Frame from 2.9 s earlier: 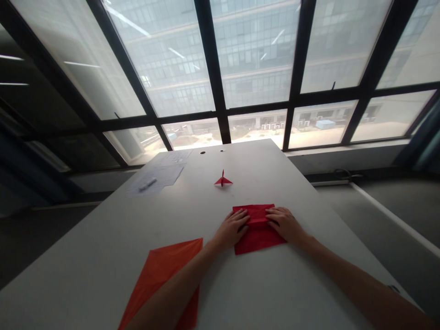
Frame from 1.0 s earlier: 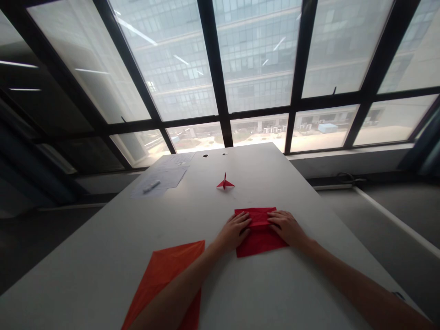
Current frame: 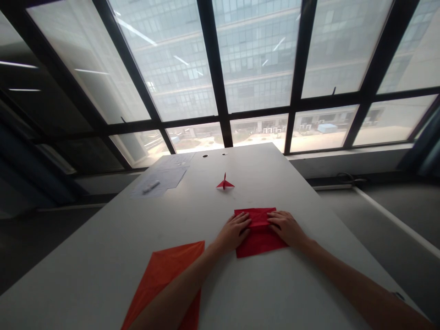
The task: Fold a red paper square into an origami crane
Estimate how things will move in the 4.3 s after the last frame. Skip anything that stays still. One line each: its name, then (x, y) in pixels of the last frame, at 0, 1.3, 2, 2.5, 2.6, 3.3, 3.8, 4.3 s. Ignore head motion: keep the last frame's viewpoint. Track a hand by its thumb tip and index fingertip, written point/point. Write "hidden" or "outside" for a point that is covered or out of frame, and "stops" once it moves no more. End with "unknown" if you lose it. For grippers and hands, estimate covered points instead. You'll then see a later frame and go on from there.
left hand: (250, 231)/(254, 219) (249, 230)/(255, 220) (247, 228)/(252, 217) (245, 224)/(250, 220) (244, 223)/(249, 217) (245, 222)/(249, 215) (248, 227)/(253, 221) (247, 226)/(253, 222)

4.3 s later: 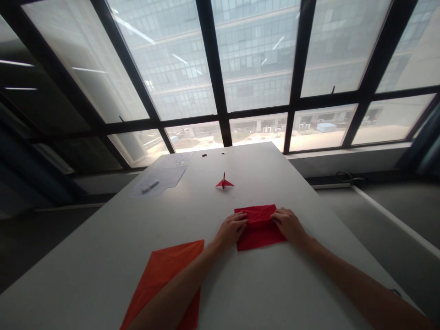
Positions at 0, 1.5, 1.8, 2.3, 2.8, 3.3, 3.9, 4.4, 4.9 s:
left hand: (246, 224)/(252, 221) (248, 228)/(254, 220) (248, 227)/(254, 220) (247, 224)/(252, 220) (240, 217)/(243, 215) (251, 232)/(257, 217) (253, 232)/(259, 220) (247, 227)/(250, 215) (242, 221)/(244, 214)
right hand: (274, 218)/(270, 221) (269, 228)/(261, 221) (272, 223)/(263, 217) (274, 218)/(268, 217) (276, 212)/(275, 203) (275, 216)/(274, 202) (264, 228)/(260, 214) (274, 221)/(267, 210) (275, 212)/(272, 208)

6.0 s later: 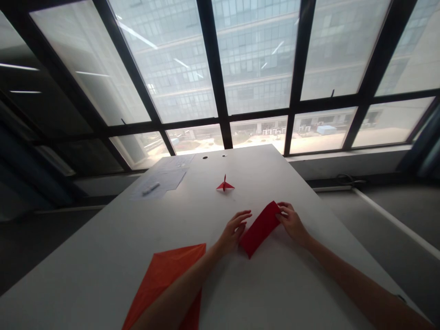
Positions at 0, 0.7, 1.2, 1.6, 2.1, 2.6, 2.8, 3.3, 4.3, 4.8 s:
red paper square: (261, 229) (277, 241) (266, 241) (263, 238) (260, 237) (260, 233) (258, 234) stops
left hand: (245, 224)/(253, 216) (255, 239)/(263, 236) (253, 236)/(260, 223) (253, 233)/(256, 228) (250, 229)/(251, 230) (241, 225)/(246, 227) (252, 233)/(250, 225) (253, 241)/(251, 231) (248, 232)/(251, 232) (244, 228)/(246, 229)
right hand: (276, 212)/(273, 212) (282, 214)/(280, 213) (276, 227)/(265, 221) (270, 238)/(267, 229) (271, 233)/(268, 234) (273, 229)/(274, 234) (270, 235)/(272, 239) (268, 237)/(263, 230) (268, 237)/(264, 236) (269, 238)/(261, 230)

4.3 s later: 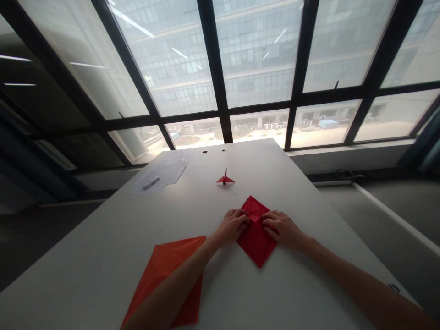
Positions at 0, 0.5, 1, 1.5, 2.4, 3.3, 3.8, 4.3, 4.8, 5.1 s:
red paper square: (256, 229) (255, 228) (254, 229) (255, 232) (256, 225) (254, 220) (257, 221) (259, 227) (263, 231) (262, 233)
left hand: (247, 225)/(250, 225) (244, 221)/(246, 222) (239, 216)/(245, 212) (239, 216)/(242, 219) (249, 234)/(247, 216) (245, 226)/(245, 224) (246, 226)/(248, 225) (248, 229)/(251, 230) (247, 233)/(251, 234) (248, 234)/(251, 235)
right hand: (266, 229)/(263, 229) (268, 231)/(260, 223) (268, 232)/(260, 224) (268, 240)/(262, 229) (265, 234)/(261, 212) (265, 233)/(263, 221) (272, 217)/(266, 207) (269, 221)/(261, 213) (271, 218)/(269, 219) (268, 226)/(260, 219)

